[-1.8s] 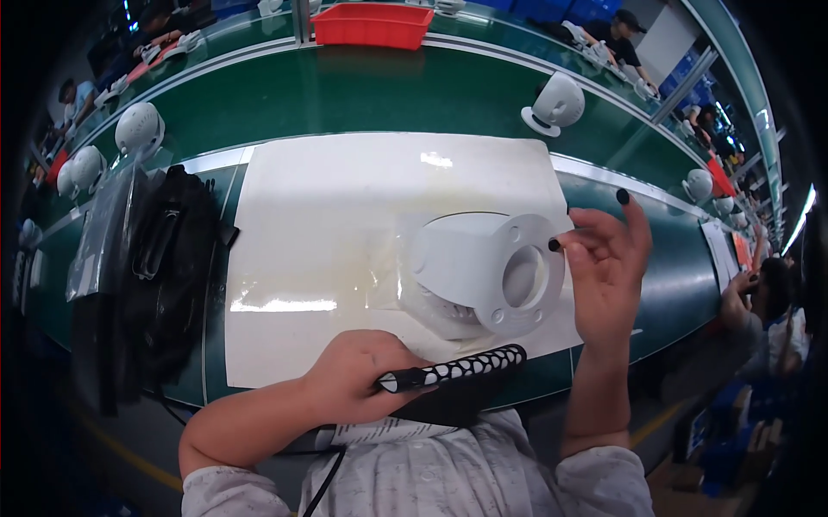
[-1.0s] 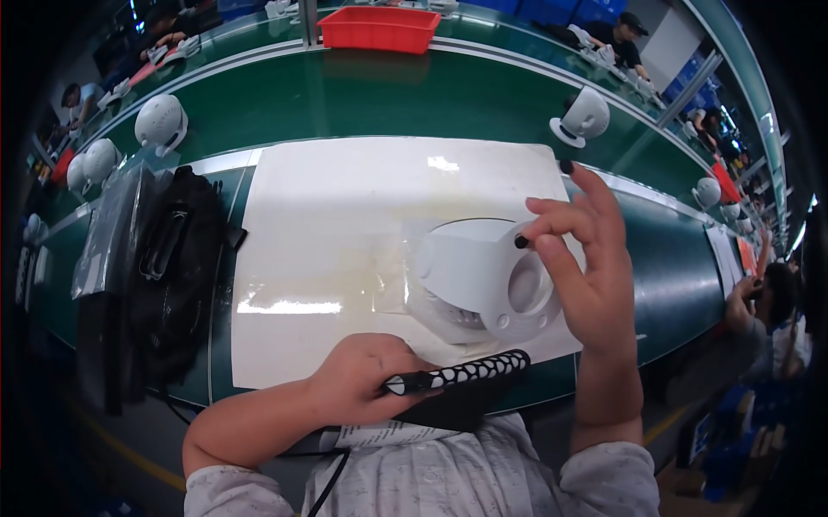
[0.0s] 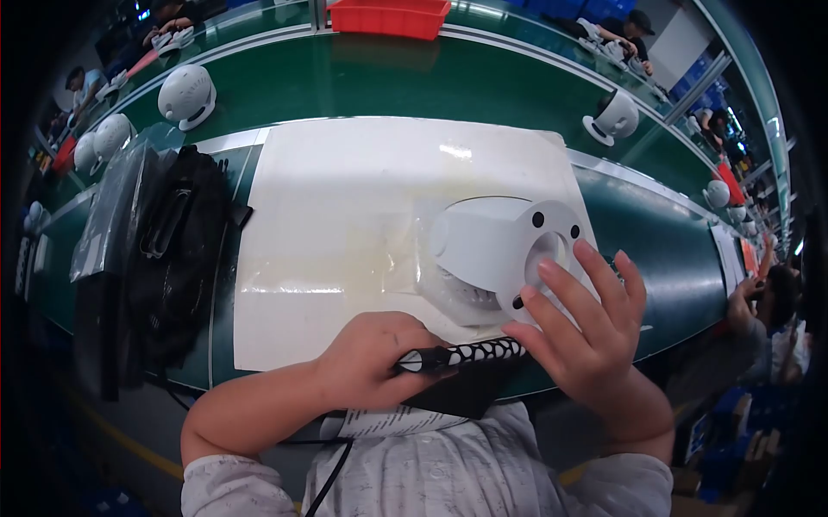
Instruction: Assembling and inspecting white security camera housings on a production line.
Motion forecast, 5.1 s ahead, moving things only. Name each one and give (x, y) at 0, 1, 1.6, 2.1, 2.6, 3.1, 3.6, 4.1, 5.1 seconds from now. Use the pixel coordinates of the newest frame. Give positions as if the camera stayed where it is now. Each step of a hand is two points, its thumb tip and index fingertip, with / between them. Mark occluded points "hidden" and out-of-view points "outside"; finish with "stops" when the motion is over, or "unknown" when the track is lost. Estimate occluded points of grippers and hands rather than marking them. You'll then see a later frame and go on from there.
white camera housing: (505, 256) (505, 256) (505, 256) (505, 256) (505, 256) (505, 256) (524, 154) (563, 96) (563, 96)
white camera housing: (186, 96) (186, 96) (186, 96) (186, 96) (186, 96) (186, 96) (186, 96) (186, 96) (370, 71)
black adhesive pad sheet: (462, 374) (455, 383) (477, 374) (477, 371) (477, 367) (475, 369) (480, 366) (452, 341) (451, 343)
left hand: (437, 374)/(435, 357) (438, 382)/(451, 360) (446, 375)/(451, 363) (446, 372)/(444, 359) (445, 367)/(442, 356) (442, 368)/(442, 355) (452, 372)/(451, 359) (441, 330)/(440, 319) (428, 339)/(430, 315)
right hand: (523, 332)/(538, 302) (482, 360)/(478, 338) (568, 310)/(572, 308) (573, 319)/(580, 319) (571, 303)/(573, 303) (568, 338)/(572, 302) (555, 186)/(560, 163) (443, 104)/(442, 105) (387, 76)/(398, 68)

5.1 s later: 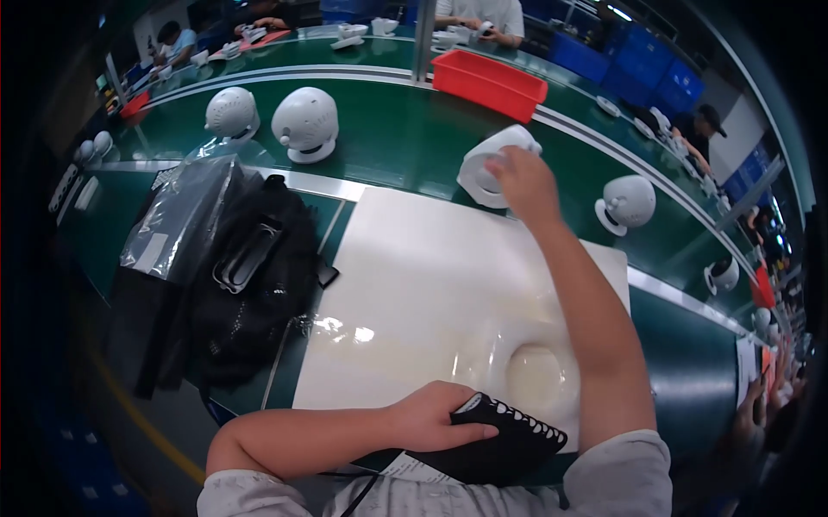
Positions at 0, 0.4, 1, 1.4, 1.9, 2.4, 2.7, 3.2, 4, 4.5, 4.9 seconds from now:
white camera housing: (492, 168) (568, 371) (555, 351) stops
black adhesive pad sheet: (502, 439) (512, 466) (524, 455) (522, 458) (525, 460) (524, 455) (524, 454) (522, 448) (524, 436) (524, 432) (523, 429)
left hand: (483, 433)/(488, 411) (480, 463)/(481, 454) (505, 448)/(509, 429) (480, 451)/(482, 445) (482, 451)/(488, 447) (489, 449)/(493, 446) (491, 450)/(498, 440) (489, 444)/(492, 435) (493, 433)/(496, 423) unknown
right hand: (493, 164)/(504, 156) (622, 343)/(615, 333) (542, 462)/(575, 442) (565, 459)/(576, 442) (570, 461)/(600, 456) (556, 492)/(592, 479) (639, 343)/(688, 287) (624, 379)/(676, 334) (603, 374)/(608, 333) (587, 398)/(591, 393) (582, 410)/(590, 396)

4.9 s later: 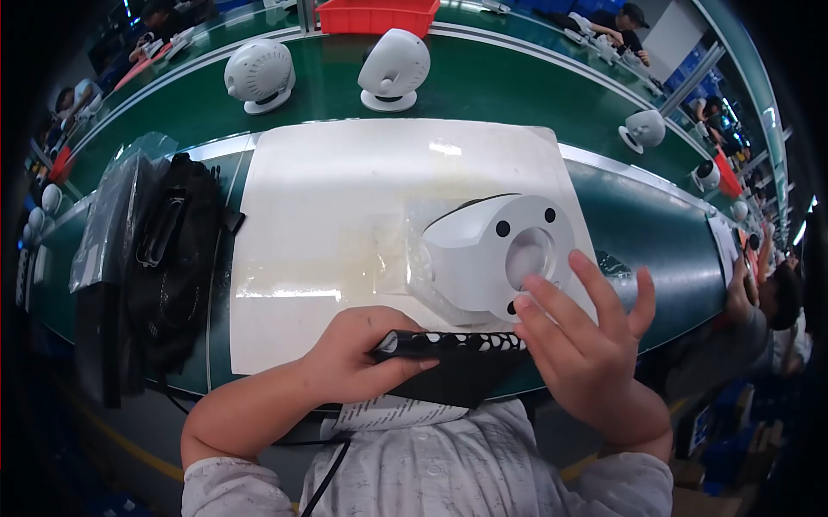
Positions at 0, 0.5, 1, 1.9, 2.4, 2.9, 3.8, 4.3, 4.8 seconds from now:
white camera housing: (494, 256) (494, 256) (494, 256) (494, 256) (525, 229) (566, 100) (619, 128) stops
white camera housing: (393, 70) (393, 70) (393, 70) (393, 70) (393, 70) (393, 70) (468, 220) (463, 241) (463, 241)
black adhesive pad sheet: (457, 363) (457, 367) (456, 364) (461, 355) (458, 350) (444, 349) (433, 332) (418, 342) (420, 347)
left hand: (422, 365)/(419, 351) (416, 367)/(422, 356) (419, 363)/(420, 348) (420, 358)/(428, 343) (416, 355)/(423, 337) (411, 354)/(412, 336) (396, 335)/(396, 320) (405, 341)/(403, 333) (407, 347)/(417, 333)
right hand: (530, 336)/(535, 317) (524, 347)/(532, 348) (490, 369)/(502, 363) (570, 295)/(572, 292) (585, 232)/(576, 217) (545, 126)/(547, 127) (544, 194)/(528, 185) (451, 337)/(455, 331) (443, 348)/(453, 335)

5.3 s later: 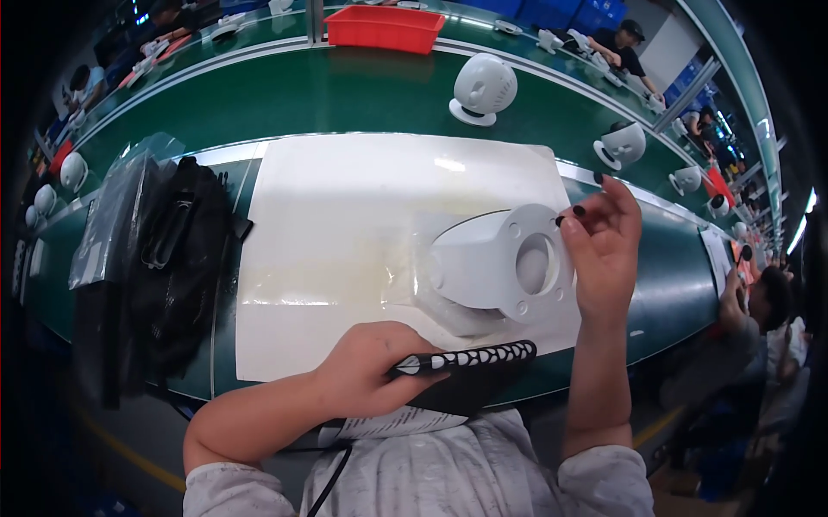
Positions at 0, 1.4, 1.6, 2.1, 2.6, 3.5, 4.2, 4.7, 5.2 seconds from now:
right hand: (570, 224)/(607, 178) (540, 236)/(546, 175) (541, 235)/(546, 176) (550, 268)/(520, 222) (539, 304)/(539, 299) (530, 326)/(532, 307) (532, 320)/(537, 317) (530, 349)/(538, 324) (478, 376)/(485, 378)

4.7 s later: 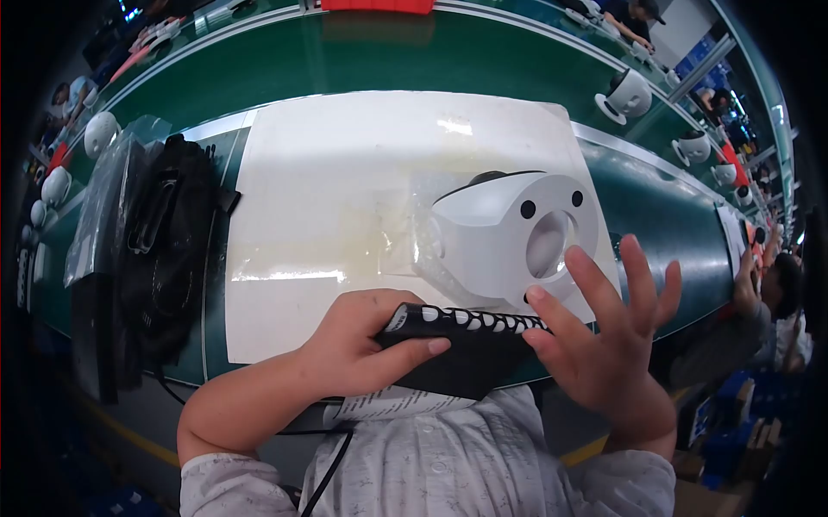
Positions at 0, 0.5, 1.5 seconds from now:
black adhesive pad sheet: (468, 348) (455, 352) (484, 360)
left hand: (438, 348)/(431, 333) (433, 361)/(441, 345) (440, 358)/(450, 343)
right hand: (542, 334)/(553, 306) (482, 364)/(490, 367) (579, 284)/(584, 282)

